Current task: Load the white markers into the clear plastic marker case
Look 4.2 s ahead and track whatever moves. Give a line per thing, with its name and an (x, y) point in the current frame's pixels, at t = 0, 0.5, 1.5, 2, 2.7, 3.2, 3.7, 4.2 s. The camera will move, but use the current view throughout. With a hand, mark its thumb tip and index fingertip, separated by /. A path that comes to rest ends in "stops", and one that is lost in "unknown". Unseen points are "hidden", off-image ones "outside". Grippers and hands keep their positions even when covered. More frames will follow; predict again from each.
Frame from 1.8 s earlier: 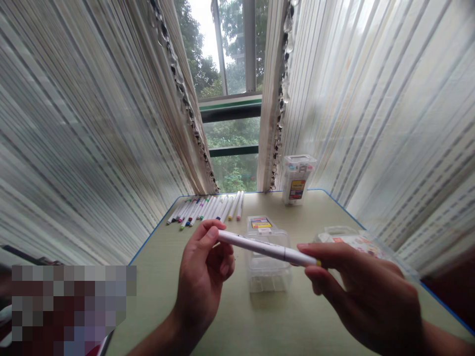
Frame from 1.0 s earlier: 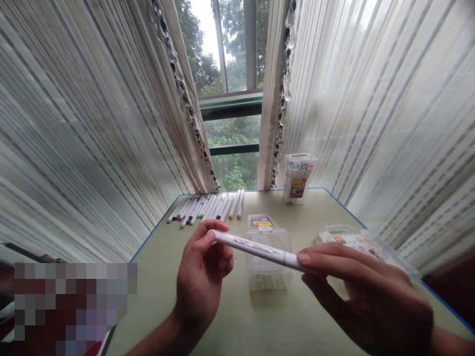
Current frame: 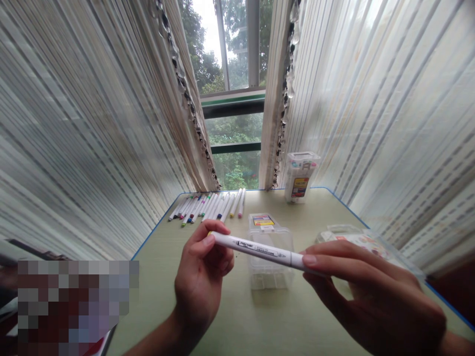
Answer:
white marker with yellow ends: (265, 252) (273, 256) (330, 264) (303, 268) (270, 273) (258, 253) (257, 247) (253, 246)
left hand: (215, 233)/(224, 236) (218, 235)/(227, 238) (232, 240)/(234, 252) (232, 236)/(234, 243) (244, 238)/(248, 231) stops
right hand: (316, 271)/(302, 266) (322, 273)/(316, 266) (372, 271)/(354, 255) unknown

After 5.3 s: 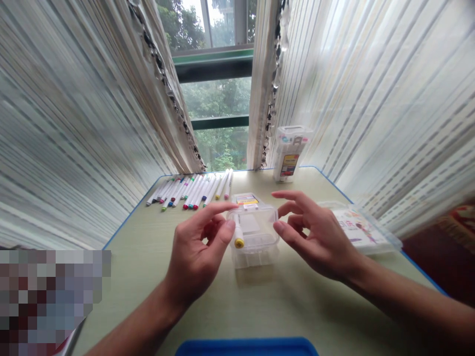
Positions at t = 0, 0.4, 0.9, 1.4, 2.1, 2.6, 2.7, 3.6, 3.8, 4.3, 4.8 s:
white marker with pink ends: (228, 185) (228, 185) (228, 185) (228, 185) (228, 185) (228, 185) (228, 185) (220, 169) (234, 152) (266, 195) (251, 208)
left hand: (233, 220)/(239, 212) (234, 221)/(240, 213) (233, 222)/(238, 211) (218, 218)/(227, 220) (220, 198)/(214, 190) unknown
right hand: (272, 223)/(271, 199) (274, 228)/(270, 207) (277, 223)/(272, 210) (280, 210)/(281, 229) (264, 189)/(266, 195) unknown

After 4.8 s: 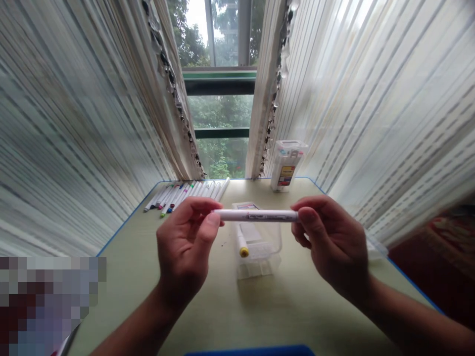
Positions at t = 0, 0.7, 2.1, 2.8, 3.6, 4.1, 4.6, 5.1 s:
left hand: (216, 211)/(222, 209) (212, 209)/(219, 208) (224, 212)/(229, 217) (211, 203)/(227, 205) (213, 206)/(226, 206) (230, 213)/(230, 214) (230, 213)/(232, 216) (218, 210)/(229, 215)
right hand: (301, 209)/(294, 215) (306, 207)/(298, 203) (304, 209)/(294, 213) (319, 206)/(300, 209) (310, 212)/(299, 212) stops

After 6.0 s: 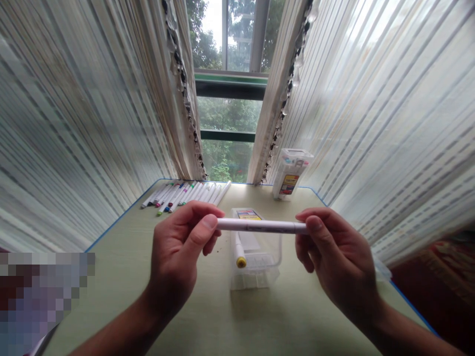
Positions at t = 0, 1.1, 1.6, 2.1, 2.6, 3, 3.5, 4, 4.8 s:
left hand: (214, 215)/(223, 219) (209, 213)/(220, 215) (216, 210)/(216, 215) (211, 209)/(217, 216) (210, 213)/(218, 218) (213, 213)/(220, 215) (234, 222)/(227, 224) (219, 216)/(226, 220) (212, 219)/(219, 215)
right hand: (307, 214)/(298, 221) (318, 213)/(301, 215) (313, 219)/(301, 218) (310, 220)/(299, 219) (312, 218)/(298, 223) (314, 220)/(303, 220) (298, 228)/(299, 229) (305, 227)/(299, 228) (314, 226)/(303, 221)

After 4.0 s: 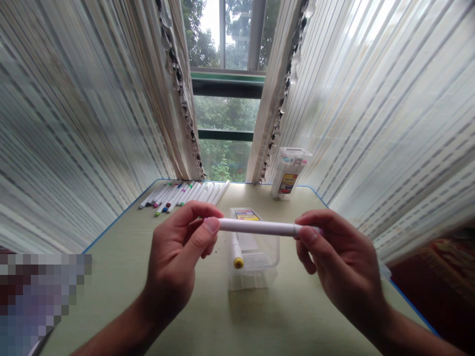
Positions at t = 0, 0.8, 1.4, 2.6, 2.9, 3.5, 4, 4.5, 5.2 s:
white marker with pink ends: (260, 227) (261, 223) (262, 223) (275, 229) (273, 229) (258, 212) (242, 220) (246, 225) (255, 225)
left hand: (215, 216)/(222, 220) (208, 219)/(215, 215) (209, 221)/(215, 217) (253, 272)/(257, 237) (246, 262)/(252, 233) (221, 208)/(224, 200) (200, 207)/(215, 202) (204, 209)/(218, 206) (213, 197)/(200, 227)
right hand: (302, 227)/(297, 228) (311, 226)/(300, 221) (312, 225)/(303, 218) (306, 217)/(300, 211) (304, 217)/(298, 213) (307, 219)/(301, 214) (287, 259)/(287, 227) (286, 263)/(287, 235) (306, 231)/(298, 239)

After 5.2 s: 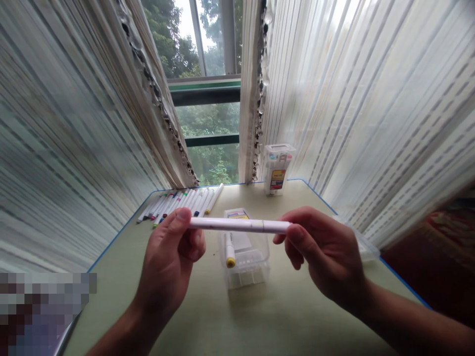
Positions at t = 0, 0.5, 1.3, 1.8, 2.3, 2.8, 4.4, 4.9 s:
white marker with pink ends: (239, 225) (235, 229) (237, 227) (239, 227) (238, 229) (276, 246) hidden (258, 247)
left hand: (197, 205)/(189, 234) (185, 203)/(187, 242) (190, 206)/(187, 241) (189, 209)/(186, 242) (188, 207)/(186, 239) (178, 208)/(195, 234) (198, 218)/(202, 235) (198, 218)/(203, 234)
right hand: (285, 225)/(281, 234) (287, 224)/(280, 239) (291, 223)/(281, 231) (290, 226)/(280, 229) (283, 239)/(283, 227) (323, 210)/(310, 212) unknown

